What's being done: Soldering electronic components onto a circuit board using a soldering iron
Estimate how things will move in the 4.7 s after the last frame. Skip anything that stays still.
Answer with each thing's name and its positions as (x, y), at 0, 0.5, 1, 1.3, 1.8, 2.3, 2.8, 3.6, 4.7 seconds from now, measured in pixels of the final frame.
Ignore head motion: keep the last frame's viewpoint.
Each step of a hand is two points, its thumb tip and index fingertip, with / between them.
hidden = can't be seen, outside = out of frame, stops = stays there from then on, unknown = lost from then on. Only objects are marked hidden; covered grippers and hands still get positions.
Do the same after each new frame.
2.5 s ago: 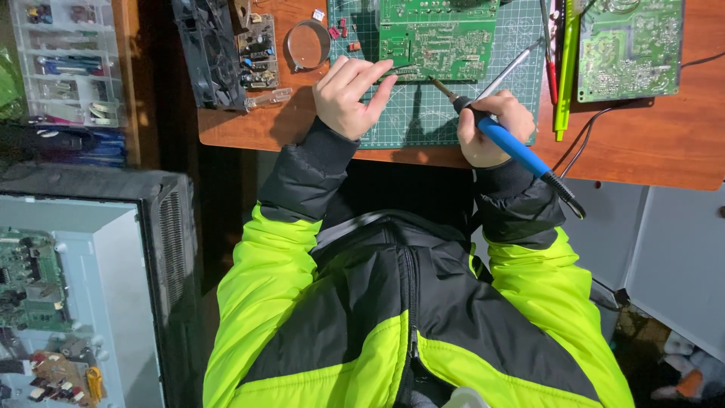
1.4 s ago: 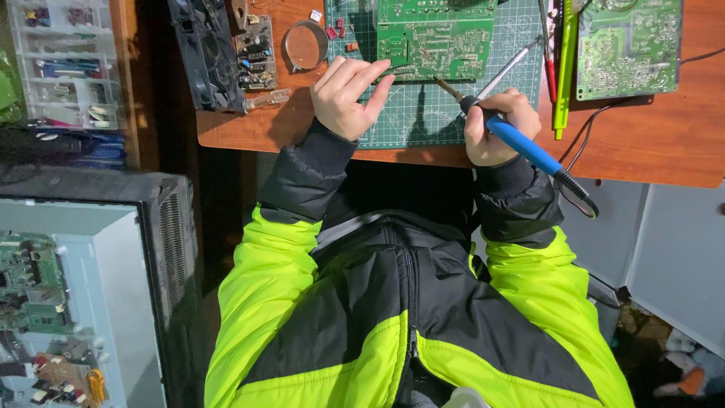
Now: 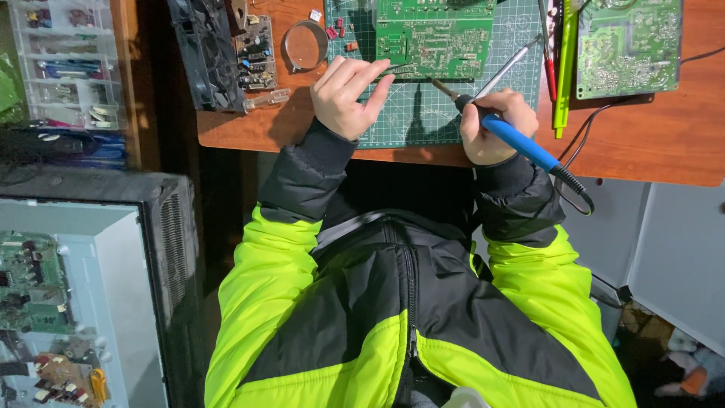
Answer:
blue-handled soldering iron: (505, 131) (504, 130) (504, 133) (504, 130) (519, 129) (522, 132) (521, 131) (521, 131) (529, 128)
thin piece of solder wire: (393, 67) (392, 67) (393, 67) (393, 66) (383, 55) (362, 88) (388, 117) (396, 126) (388, 84)
left hand: (391, 75)/(388, 62) (391, 75)/(387, 63) (391, 75)/(388, 62) (391, 76)/(387, 63) (379, 70)/(376, 53) (356, 96)/(353, 86) (386, 120)/(387, 111) (390, 123)/(393, 123) (380, 90)/(381, 78)
right hand: (470, 104)/(481, 103) (466, 104)/(480, 103) (469, 104)/(481, 104) (468, 102)/(480, 103) (487, 104)/(495, 103) (495, 109)/(500, 108) (497, 107)/(500, 105) (496, 107)/(500, 105) (506, 104)/(510, 105)

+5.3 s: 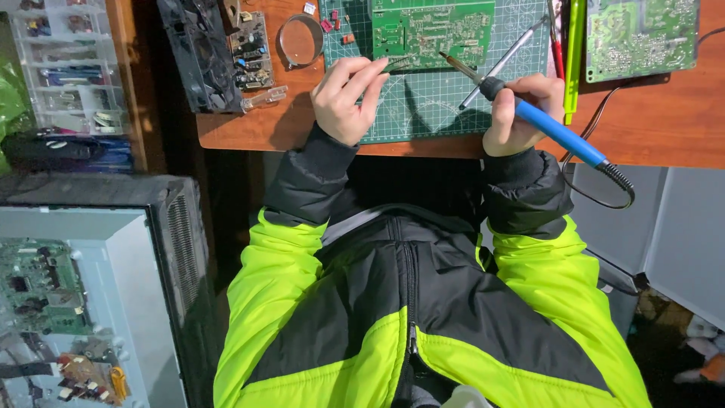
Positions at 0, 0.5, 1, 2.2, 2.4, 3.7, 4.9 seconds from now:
blue-handled soldering iron: (534, 116) (545, 109) (537, 105) (501, 130) (503, 130) (503, 130) (519, 119)
thin piece of solder wire: (392, 65) (408, 56) (401, 58) (398, 57) (398, 57) (397, 57) (402, 62)
left hand: (384, 73)/(385, 61) (401, 69)/(403, 52) (393, 67)/(392, 55) (392, 64)/(392, 52) (391, 63)/(391, 51) (390, 64)/(391, 53) (395, 69)/(395, 54)
right hand: (510, 89)/(512, 91) (521, 87)/(524, 87) (512, 83)/(515, 82) (465, 105)/(474, 96) (469, 105)/(479, 97) (467, 102)/(475, 96) (492, 94)/(498, 92)

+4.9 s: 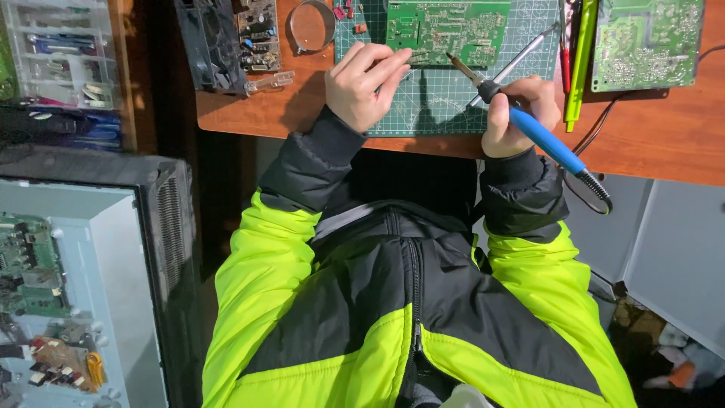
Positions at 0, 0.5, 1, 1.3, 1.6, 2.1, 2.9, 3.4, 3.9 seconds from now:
blue-handled soldering iron: (526, 124) (521, 129) (520, 126) (517, 124) (516, 123) (514, 122) stops
right hand: (502, 96)/(507, 95) (495, 102)/(501, 102) (495, 97)/(499, 100) (489, 96)/(497, 97) (490, 95)/(497, 96) (485, 94)/(492, 95) (480, 94)/(487, 94) stops

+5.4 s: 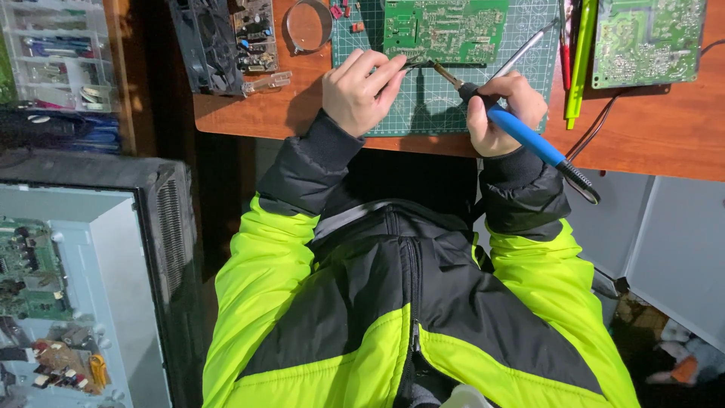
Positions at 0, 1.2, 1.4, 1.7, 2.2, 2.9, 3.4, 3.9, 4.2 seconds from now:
blue-handled soldering iron: (507, 122) (508, 123) (509, 124) (508, 124) (507, 123) (509, 122) (509, 123) (520, 111) (534, 94)
right hand: (474, 98)/(483, 93) (475, 98)/(483, 95) (477, 98)/(484, 94) (475, 98)/(482, 94) (474, 97)/(482, 94) (477, 98)/(483, 93) (479, 98)/(485, 96) (491, 88)/(497, 86) (502, 67)/(506, 70)

